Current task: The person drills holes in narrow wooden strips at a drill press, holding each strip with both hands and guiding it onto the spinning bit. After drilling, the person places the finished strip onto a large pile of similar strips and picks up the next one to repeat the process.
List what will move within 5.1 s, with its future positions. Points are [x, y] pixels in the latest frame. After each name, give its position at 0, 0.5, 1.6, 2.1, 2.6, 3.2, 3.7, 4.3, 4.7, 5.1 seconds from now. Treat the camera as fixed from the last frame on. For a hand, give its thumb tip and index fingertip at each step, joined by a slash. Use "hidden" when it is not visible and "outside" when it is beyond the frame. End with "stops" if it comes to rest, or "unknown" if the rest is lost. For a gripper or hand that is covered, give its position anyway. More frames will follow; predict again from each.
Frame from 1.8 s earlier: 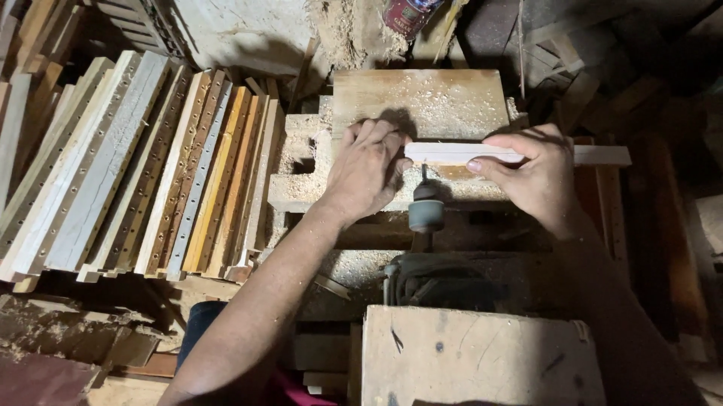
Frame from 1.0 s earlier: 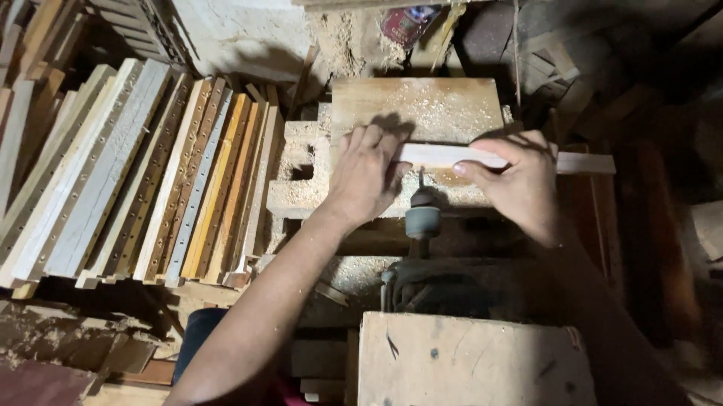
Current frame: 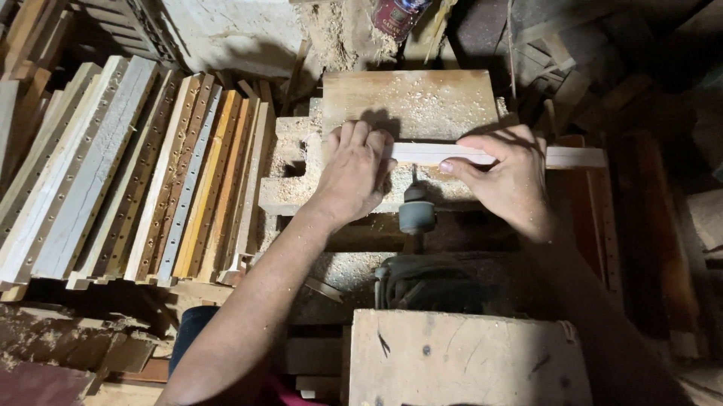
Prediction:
narrow pale wooden strip: [495, 156] [495, 157] [472, 154] [472, 157] [458, 152] [455, 154] [453, 156] [436, 151] stops
right hand: [448, 166]/[462, 146] [448, 168]/[462, 148] [451, 168]/[469, 142] [451, 170]/[469, 146] [438, 164]/[454, 141] [429, 167]/[450, 145] [430, 169]/[450, 148] [446, 168]/[464, 141] stops

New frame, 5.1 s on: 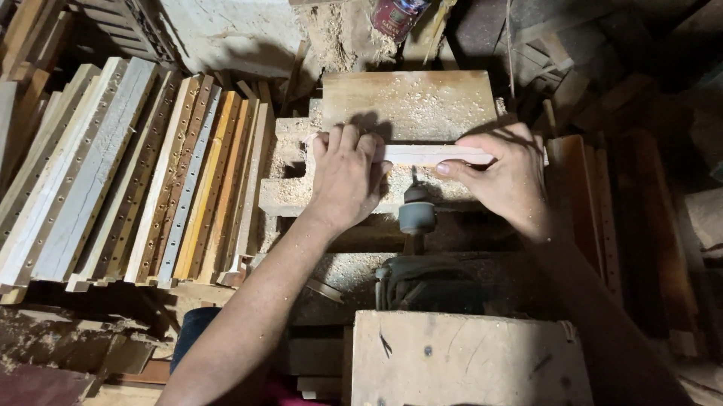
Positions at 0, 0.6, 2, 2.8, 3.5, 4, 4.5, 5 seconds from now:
narrow pale wooden strip: [434, 156] [418, 148] [414, 155] [397, 153] [396, 156] [377, 152] stops
right hand: [441, 168]/[459, 146] [452, 169]/[470, 134] [447, 169]/[465, 145] [441, 167]/[456, 144] [441, 170]/[454, 144] [438, 167]/[452, 141] [437, 168]/[452, 144] [439, 171]/[454, 147]

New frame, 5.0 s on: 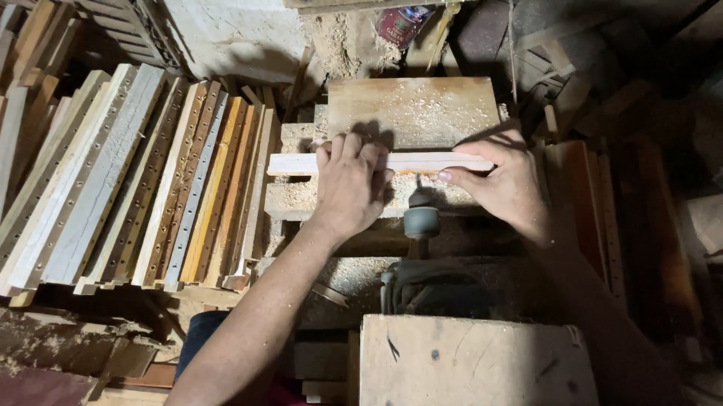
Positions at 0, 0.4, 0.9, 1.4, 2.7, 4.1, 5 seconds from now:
narrow pale wooden strip: [381, 162] [364, 158] [363, 160] [363, 163] [343, 163] [324, 161] [371, 127]
left hand: [390, 181]/[377, 159] [389, 178]/[382, 153] [392, 179]/[381, 159] [390, 182]/[380, 162] [387, 179]/[377, 157] [391, 176]/[379, 160] [350, 105]/[375, 92]
right hand: [444, 177]/[458, 153] [438, 170]/[448, 144] [439, 172]/[449, 147] [441, 174]/[450, 150] [439, 172]/[449, 150] [431, 171]/[432, 152] [430, 167]/[453, 111]

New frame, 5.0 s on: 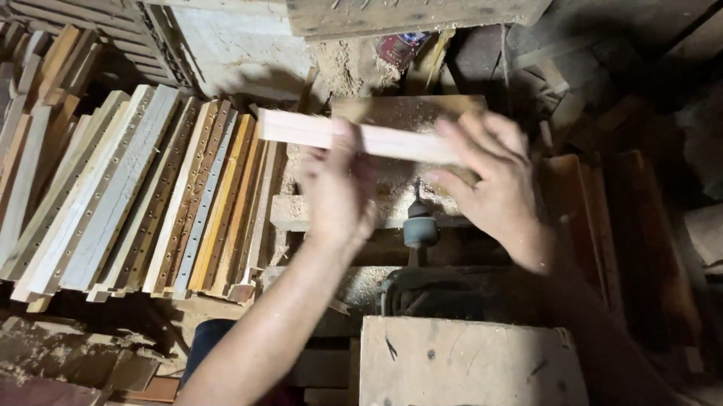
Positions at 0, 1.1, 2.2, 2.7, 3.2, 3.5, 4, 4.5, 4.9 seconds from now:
narrow pale wooden strip: [367, 139] [500, 165] [485, 166] [485, 169] [482, 170] [469, 166] [468, 169] [461, 165] [450, 168]
left hand: [346, 119]/[369, 107] [400, 186]/[400, 167] [397, 186]/[389, 165] [397, 188]/[389, 172] [396, 190]/[387, 169] [380, 189]/[370, 168] [380, 192]/[371, 171] [389, 183]/[385, 154] [384, 189]/[371, 169]
right hand: [424, 177]/[443, 124] [455, 177]/[464, 154] [439, 179]/[451, 156] [438, 181]/[451, 158] [440, 183]/[454, 158] [453, 181]/[465, 156] [453, 181]/[465, 160] [448, 177]/[459, 156] [435, 181]/[449, 160]

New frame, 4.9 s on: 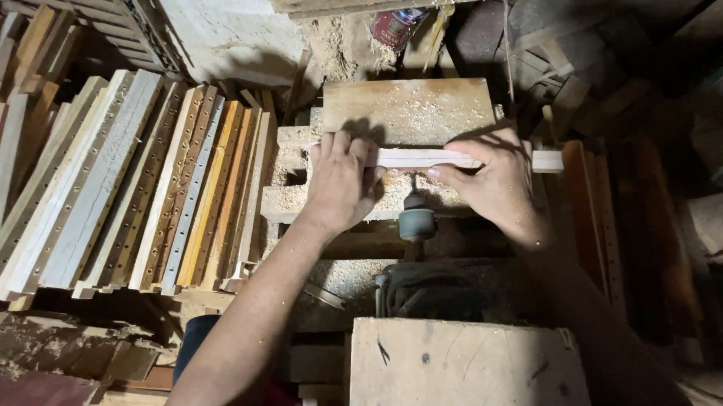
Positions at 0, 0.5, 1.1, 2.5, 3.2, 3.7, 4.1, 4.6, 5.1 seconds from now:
narrow pale wooden strip: [451, 159] [450, 161] [434, 156] [414, 157] [413, 162] [395, 158] [394, 161] [393, 160] [376, 159]
right hand: [435, 173]/[450, 151] [434, 175]/[450, 153] [454, 172]/[467, 146] [455, 172]/[466, 148] [454, 177]/[467, 154] [436, 174]/[449, 149] [437, 175]/[449, 151] [438, 175]/[455, 147] [436, 174]/[448, 149]

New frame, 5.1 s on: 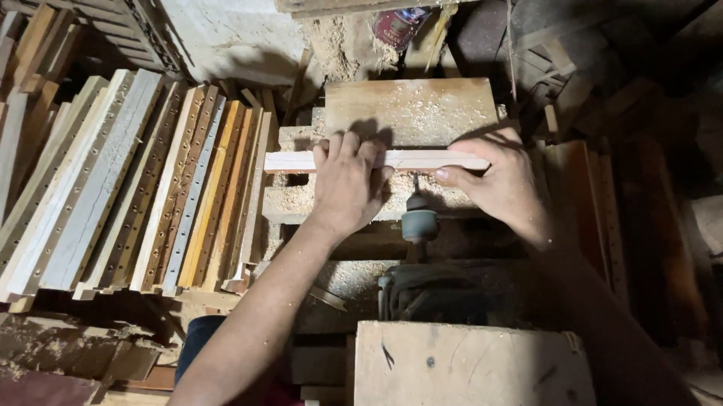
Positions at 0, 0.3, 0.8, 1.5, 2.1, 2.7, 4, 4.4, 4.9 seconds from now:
narrow pale wooden strip: [377, 160] [377, 163] [364, 158] [358, 164] [342, 159] [340, 164] [322, 164] stops
right hand: [439, 175]/[451, 150] [442, 177]/[451, 155] [448, 172]/[454, 149] [446, 178]/[453, 156] [440, 173]/[447, 147] [441, 174]/[446, 153] [433, 173]/[428, 151] stops

